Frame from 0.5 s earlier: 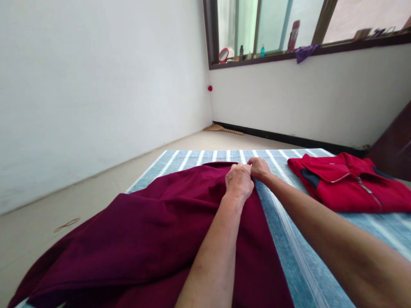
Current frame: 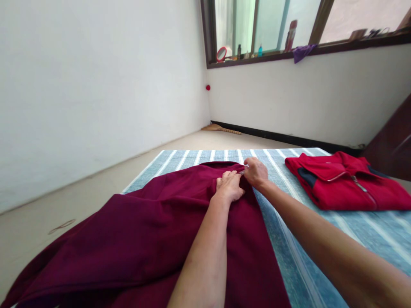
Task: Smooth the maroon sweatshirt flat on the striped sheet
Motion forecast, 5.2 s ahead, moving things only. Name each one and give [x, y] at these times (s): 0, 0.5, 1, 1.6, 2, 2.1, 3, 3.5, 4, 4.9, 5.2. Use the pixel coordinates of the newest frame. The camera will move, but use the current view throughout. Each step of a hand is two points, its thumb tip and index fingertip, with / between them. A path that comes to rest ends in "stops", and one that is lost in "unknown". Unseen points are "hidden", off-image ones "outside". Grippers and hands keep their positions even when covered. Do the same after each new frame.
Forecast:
maroon sweatshirt: [166, 233] [167, 232] [166, 232] [169, 236] [172, 245] [173, 254] outside outside outside outside outside
left hand: [243, 190]/[244, 178] [242, 195]/[240, 174] [237, 188]/[237, 169] [237, 180]/[240, 171] [256, 213]/[252, 193] [262, 246]/[247, 210] outside/[252, 276] outside/[255, 294] unknown
right hand: [246, 167]/[243, 167] [242, 180]/[236, 178] [238, 188]/[237, 177] [227, 200]/[235, 184] [232, 202]/[232, 187] [230, 200]/[234, 186] [228, 220]/[236, 200] [233, 261]/[241, 227] [231, 276]/[243, 234] outside/[239, 269] outside/[235, 271]

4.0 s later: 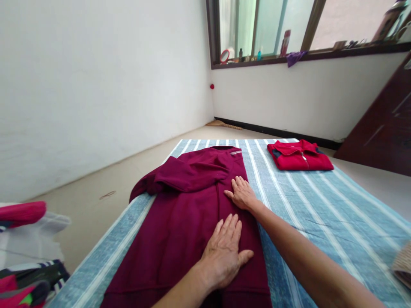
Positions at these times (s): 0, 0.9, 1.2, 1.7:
left hand: [253, 252]/[243, 223] [251, 272]/[238, 235] [247, 275]/[238, 234] [247, 274]/[239, 234]
right hand: [225, 191]/[232, 180] [220, 204]/[229, 190] [219, 205]/[227, 191] unknown

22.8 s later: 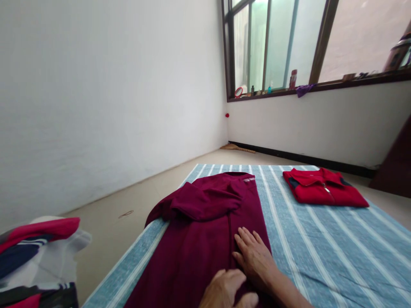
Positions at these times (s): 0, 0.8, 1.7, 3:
maroon sweatshirt: [205, 234] [207, 220] stops

